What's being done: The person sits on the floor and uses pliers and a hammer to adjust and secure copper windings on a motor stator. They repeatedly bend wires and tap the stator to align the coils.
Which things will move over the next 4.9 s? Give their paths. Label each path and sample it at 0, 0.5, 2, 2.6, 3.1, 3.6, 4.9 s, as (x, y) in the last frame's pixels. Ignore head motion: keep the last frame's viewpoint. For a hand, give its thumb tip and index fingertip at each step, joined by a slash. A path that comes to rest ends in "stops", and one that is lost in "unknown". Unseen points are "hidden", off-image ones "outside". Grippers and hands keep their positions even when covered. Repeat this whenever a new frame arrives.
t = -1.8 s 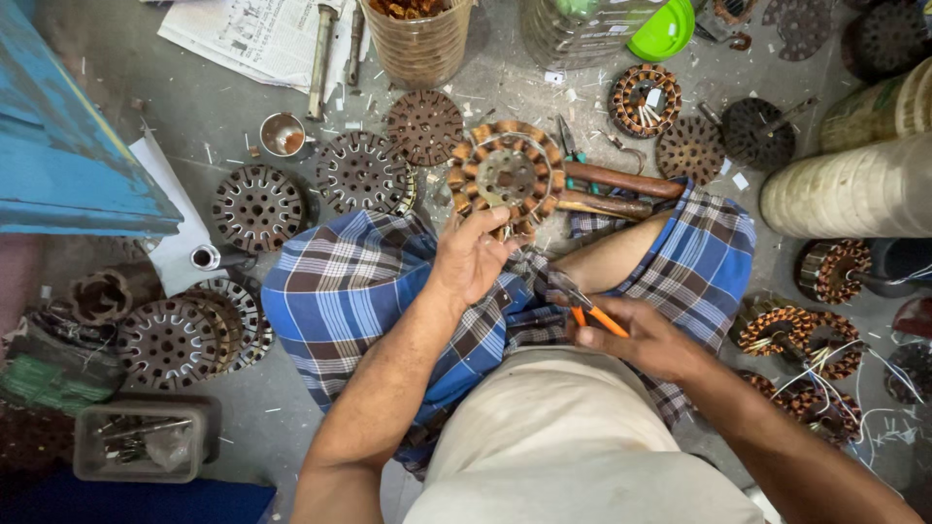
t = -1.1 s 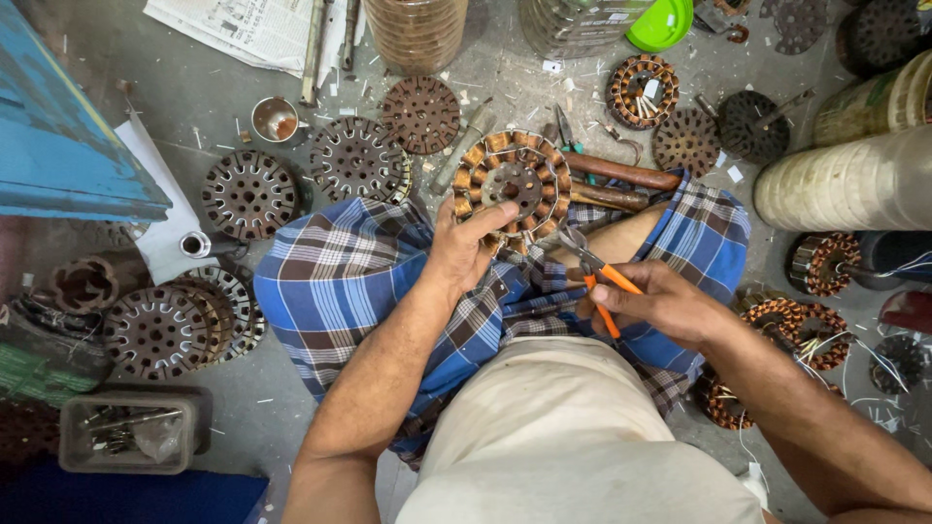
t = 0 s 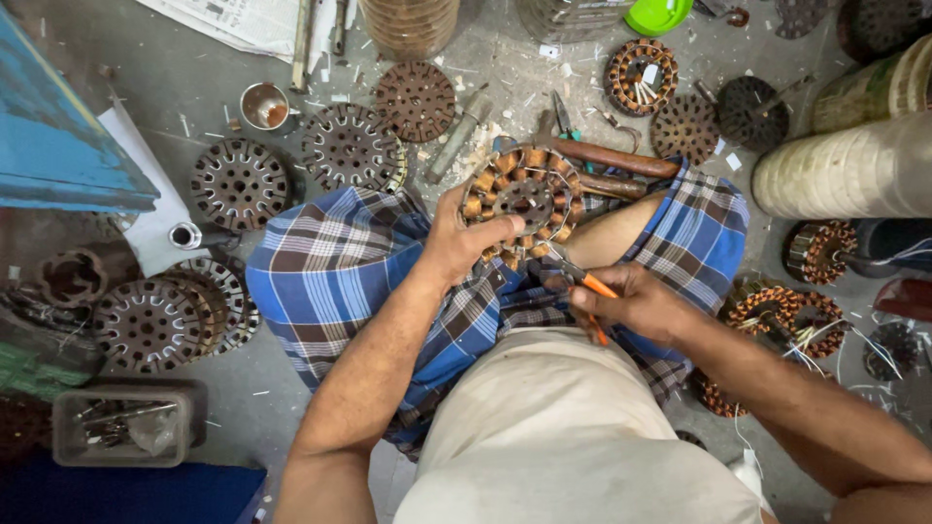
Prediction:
copper-wound motor stator: (521, 202) (514, 199) (510, 178) (525, 195) (513, 186) (508, 167) (508, 187)
left hand: (515, 225)/(518, 191) (507, 217)/(509, 181) (506, 206)/(496, 172) (518, 222)/(517, 181) (507, 206)/(492, 174) (493, 198)/(493, 161) (507, 211)/(498, 169)
right hand: (570, 298)/(577, 319) (556, 299)/(573, 315) (586, 278)/(570, 297) (572, 290)/(564, 307) (544, 288)/(544, 279) (577, 303)/(551, 284) (595, 283)/(576, 291)

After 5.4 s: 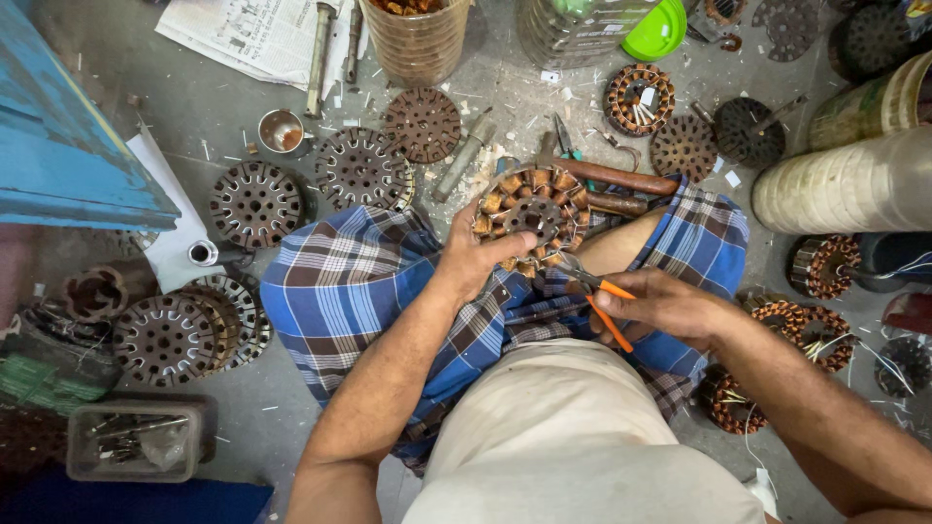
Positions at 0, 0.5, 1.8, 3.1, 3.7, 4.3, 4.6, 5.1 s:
copper-wound motor stator: (533, 217) (531, 214) (521, 187) (536, 229) (532, 227) (531, 212) (523, 171) (514, 188)
orange-handled cutting pliers: (596, 291) (590, 291) (602, 277) (596, 306) (588, 304) (591, 293) (599, 294) (586, 308)
left hand: (528, 241)/(516, 197) (523, 235)/(517, 194) (474, 198)/(517, 184) (530, 246)/(533, 217) (529, 243)/(526, 213) (514, 215)/(525, 198) (501, 208)/(526, 199) (505, 214)/(508, 185)
right hand: (598, 300)/(593, 320) (593, 300)/(583, 316) (586, 304)/(575, 279) (593, 318)/(583, 329) (580, 310)/(573, 332) (571, 307)/(579, 269) (589, 316)/(573, 307) (583, 320)/(571, 326)

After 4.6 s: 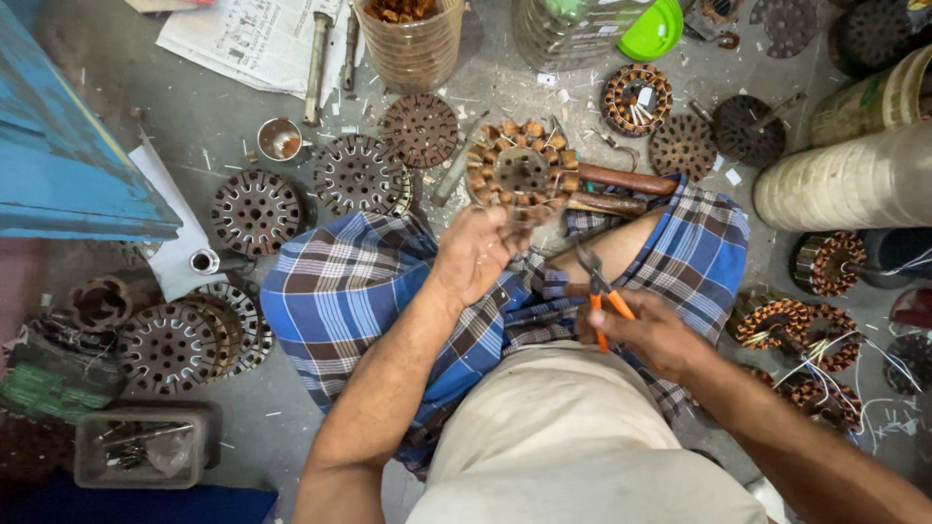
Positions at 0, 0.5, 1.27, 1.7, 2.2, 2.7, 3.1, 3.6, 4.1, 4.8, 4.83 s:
copper-wound motor stator: (521, 172) (513, 189) (519, 194) (535, 212) (533, 212) (525, 208) (522, 208) (518, 206) (517, 205) (498, 195) (499, 195)
orange-handled cutting pliers: (601, 294) (588, 309) (583, 290) (590, 296) (580, 296) (578, 291) (568, 289) (564, 286) (571, 284) (581, 305) (583, 310)
left hand: (499, 210)/(526, 200) (504, 216)/(508, 186) (514, 223)/(495, 195) (529, 242)/(527, 214) (528, 242)/(526, 218) (521, 235)/(518, 209) (517, 232)/(511, 206) (518, 226)/(508, 202) (517, 223)/(510, 200) (501, 214)/(492, 182) (501, 213)/(493, 181)
right hand: (591, 317)/(575, 307) (585, 321)/(573, 327) (586, 296)/(558, 297) (593, 298)/(587, 323) (581, 304)/(574, 319) (570, 294)/(554, 316) (550, 302)/(561, 322) (569, 285)/(551, 301) (563, 286)/(562, 312) (574, 326)/(584, 285) (581, 335)/(589, 288)

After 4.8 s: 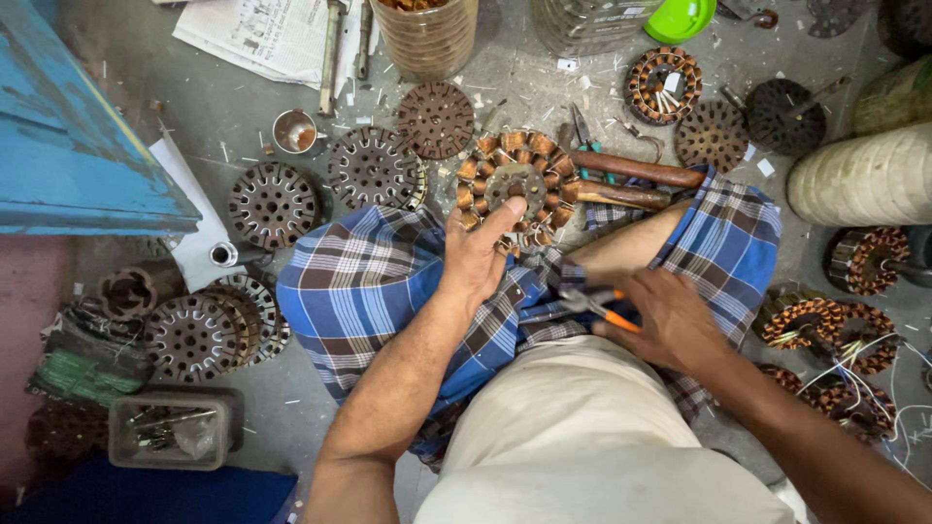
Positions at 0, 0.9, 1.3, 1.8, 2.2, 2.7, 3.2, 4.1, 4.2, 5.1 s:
copper-wound motor stator: (515, 188) (448, 135) (452, 134) (456, 150) (454, 155) (501, 181) (452, 171) (435, 176) (438, 176) (447, 165)
orange-handled cutting pliers: (601, 306) (633, 345) stops
teal-handled long-nose pliers: (585, 141) (585, 141) (585, 141) (596, 145) (585, 164) (569, 170) (534, 234) (527, 257) (531, 258) (507, 253)
small hammer with reddish-brown handle: (629, 166) (625, 159) (629, 132) (619, 127) stops
left hand: (517, 206)/(509, 173) (446, 160)/(431, 132) (441, 161)/(431, 129) (442, 161)/(431, 131) (439, 163)/(428, 135) (465, 171)/(469, 146) (390, 169)/(401, 125) (432, 182)/(380, 126) (437, 183)/(381, 130) (410, 170)/(406, 111)
right hand: (598, 331)/(608, 284) (616, 161)/(624, 143) (592, 163)/(612, 145) (588, 167)/(609, 144) (588, 167)/(591, 147) (535, 183)/(564, 128) (513, 245)/(545, 217) (522, 273)/(548, 258) (523, 269)/(546, 246) (538, 237)/(528, 287)

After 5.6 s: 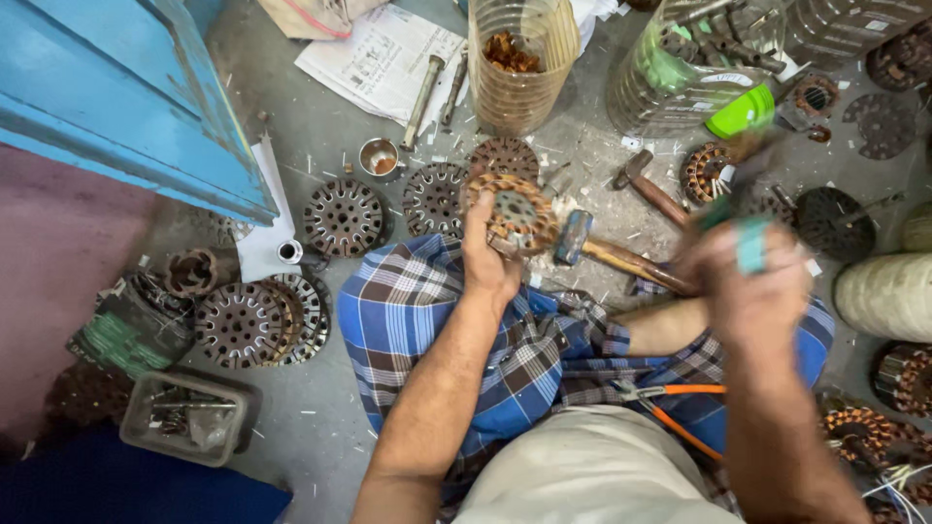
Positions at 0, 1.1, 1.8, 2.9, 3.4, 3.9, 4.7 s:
copper-wound motor stator: (511, 213) (520, 211) (524, 207) (524, 203) (531, 206) (521, 209) (501, 207)
teal-handled long-nose pliers: (735, 211) (609, 256) (597, 274) (596, 271) (597, 280) (704, 213) (609, 218)
small copper wire coil: hidden hidden hidden (564, 221) (556, 214) (709, 157) hidden
left hand: (488, 200)/(491, 170) (479, 197)/(507, 169) (518, 213)/(467, 163) (550, 216)/(477, 166) (542, 230)/(512, 171) (458, 198)/(532, 170) (440, 191)/(503, 167)
right hand: (708, 238)/(694, 261) (633, 281)/(623, 253) (590, 299)/(603, 285) (584, 289)/(596, 302) (611, 283)/(607, 316) (710, 259)/(679, 276) (597, 244)/(601, 222)

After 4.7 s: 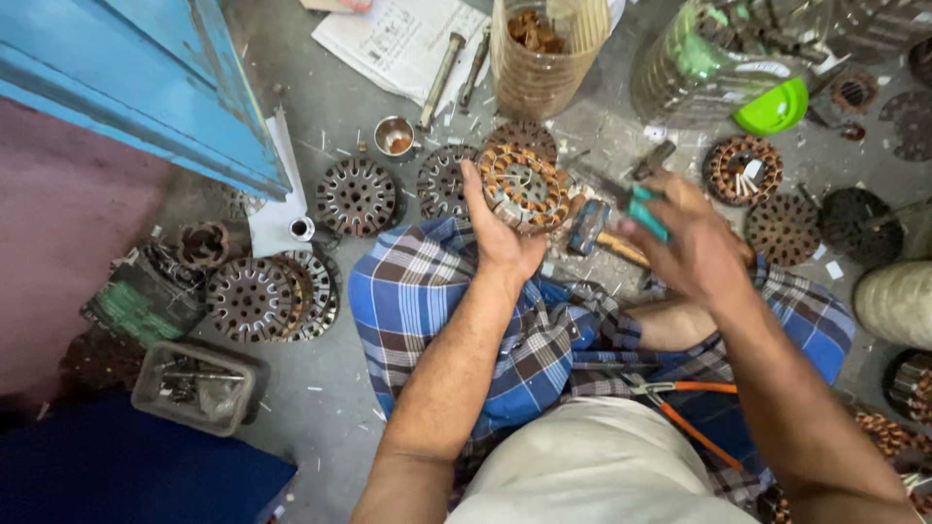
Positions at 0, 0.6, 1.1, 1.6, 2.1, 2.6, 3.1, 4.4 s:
copper-wound motor stator: (523, 188) (529, 193) (529, 193) (531, 192) (543, 197) (529, 193) (551, 210) (604, 244)
teal-handled long-nose pliers: (636, 205) (617, 251) (623, 261) (601, 263) (611, 261) (626, 294) hidden (629, 281)
left hand: (460, 169)/(527, 146) (487, 174)/(535, 158) (484, 176)/(526, 150) (510, 176)/(496, 145) (528, 185)/(527, 157) (514, 181)/(496, 146) (552, 197)/(537, 157) (623, 244)/(608, 181)
right hand: (622, 231)/(627, 209) (613, 283)/(631, 266) (611, 286)/(632, 265) (586, 283)/(588, 289) (609, 269)/(599, 291) (617, 312)/(638, 296) (589, 267)/(580, 235) (635, 315)/(646, 309)

